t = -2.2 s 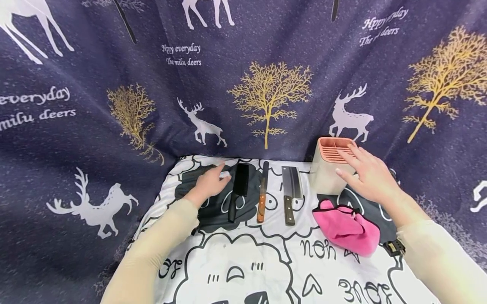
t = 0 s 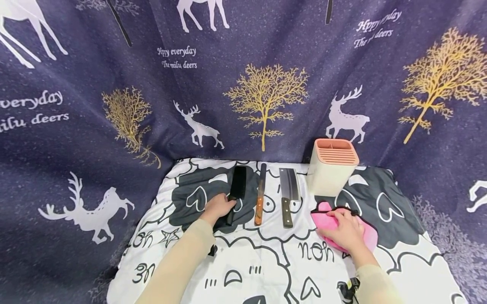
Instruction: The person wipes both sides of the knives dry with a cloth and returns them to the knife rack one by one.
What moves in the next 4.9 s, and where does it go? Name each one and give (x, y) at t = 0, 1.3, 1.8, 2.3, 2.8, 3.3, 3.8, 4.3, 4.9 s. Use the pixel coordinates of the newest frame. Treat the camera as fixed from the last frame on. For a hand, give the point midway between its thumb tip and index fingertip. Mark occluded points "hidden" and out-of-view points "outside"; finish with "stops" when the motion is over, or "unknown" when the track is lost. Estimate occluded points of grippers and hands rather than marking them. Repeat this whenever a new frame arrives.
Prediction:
black cleaver with black handle: (237, 190) (238, 190) (240, 190) (241, 190) (242, 191) (241, 190) (242, 191) (242, 192) (247, 197)
pink cloth with black trim: (333, 226) (333, 226) (333, 226) (333, 226) (331, 224) (332, 221) (343, 220) (350, 212) (338, 194)
left hand: (230, 204) (234, 201) (235, 198) (239, 200) (241, 203) (241, 203) (242, 204) (240, 208) (245, 216)
right hand: (322, 224) (326, 223) (325, 223) (325, 222) (325, 221) (336, 218) (351, 212) (360, 202) (352, 182)

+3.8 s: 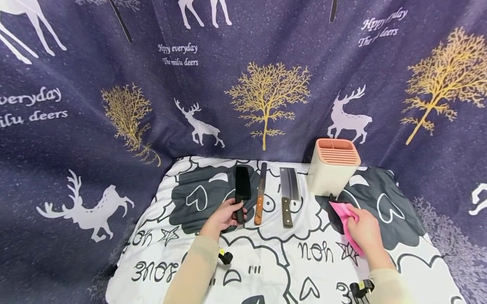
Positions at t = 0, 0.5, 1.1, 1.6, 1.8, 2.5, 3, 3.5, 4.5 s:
black cleaver with black handle: (242, 190) (243, 191) (247, 197) (262, 212) (265, 211) (270, 185) stops
pink cloth with black trim: (346, 223) (354, 215) (347, 197) (310, 185) (290, 187) (255, 207) (257, 208) (258, 206) (261, 207)
left hand: (242, 203) (241, 207) (245, 216) (258, 233) (261, 234) (263, 233) (265, 233) (266, 228) (265, 234)
right hand: (351, 213) (361, 203) (354, 183) (311, 172) (289, 175) (254, 211) (254, 216) (257, 213) (259, 215)

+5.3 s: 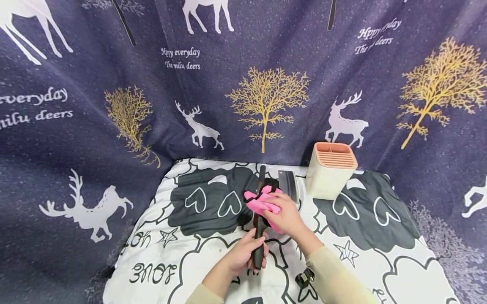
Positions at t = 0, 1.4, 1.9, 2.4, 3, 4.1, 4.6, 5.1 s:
black cleaver with black handle: (262, 223) (276, 227) (275, 216) (266, 206) (273, 180) (273, 176) (272, 212) (278, 213)
pink cloth with black trim: (265, 203) (286, 193) (293, 186) (276, 190) (259, 205) (259, 198) (273, 186) (285, 183)
left hand: (265, 238) (267, 247) (261, 235) (258, 221) (257, 224) (257, 222) (263, 227) (266, 232)
right hand: (262, 207) (284, 186) (291, 177) (277, 188) (251, 210) (256, 201) (270, 186) (283, 177)

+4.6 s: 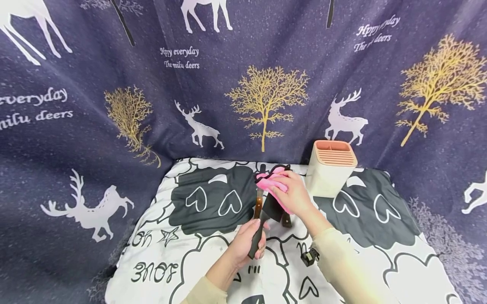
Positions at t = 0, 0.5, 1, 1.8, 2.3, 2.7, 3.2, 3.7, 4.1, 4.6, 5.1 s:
black cleaver with black handle: (272, 210) (278, 211) (281, 214) (269, 209) (276, 179) (275, 177) (260, 214) (271, 212) (274, 213) (276, 215) (272, 214)
pink cloth with black trim: (273, 185) (285, 181) (294, 180) (279, 192) (261, 204) (261, 201) (263, 194) (275, 186) (283, 184) (291, 183) (294, 182)
left hand: (264, 225) (266, 230) (266, 233) (260, 226) (259, 221) (259, 221) (258, 222) (261, 228) (261, 232) (259, 237) (256, 238)
right hand: (270, 184) (282, 175) (292, 172) (278, 189) (259, 208) (257, 205) (260, 196) (272, 185) (280, 177) (288, 175) (293, 175)

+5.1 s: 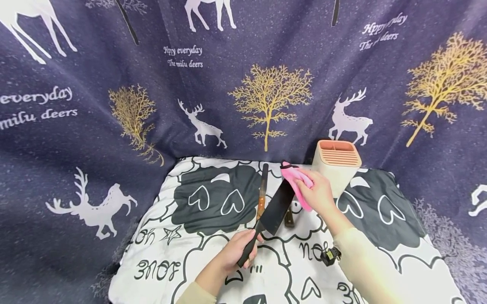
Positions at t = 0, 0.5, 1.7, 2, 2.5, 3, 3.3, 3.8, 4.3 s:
black cleaver with black handle: (275, 214) (266, 216) (259, 221) (264, 220) (271, 218) (276, 217) (280, 220) stops
pink cloth with black trim: (298, 182) (274, 204) (258, 203) (261, 197) (270, 189) (283, 188) (291, 191) (295, 186) (302, 186)
left hand: (258, 238) (257, 231) (256, 230) (256, 232) (259, 234) (262, 237) (264, 237) (271, 236) (268, 240)
right hand: (296, 175) (275, 200) (254, 203) (258, 198) (268, 189) (280, 180) (288, 182) (292, 175) (300, 174)

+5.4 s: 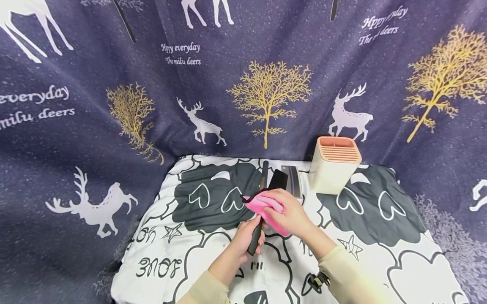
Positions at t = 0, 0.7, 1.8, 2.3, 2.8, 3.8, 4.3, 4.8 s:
black cleaver with black handle: (278, 182) (262, 216) (278, 216) (281, 219) (282, 220) (270, 213) (269, 194) (270, 193)
pink cloth with black trim: (268, 209) (266, 201) (291, 187) (298, 189) (298, 189) (281, 199) (258, 209) (257, 208)
left hand: (263, 223) (261, 225) (265, 235) (265, 238) (266, 239) (261, 227) (253, 230) (254, 228)
right hand: (262, 203) (265, 199) (291, 178) (298, 179) (298, 179) (281, 192) (256, 214) (254, 212)

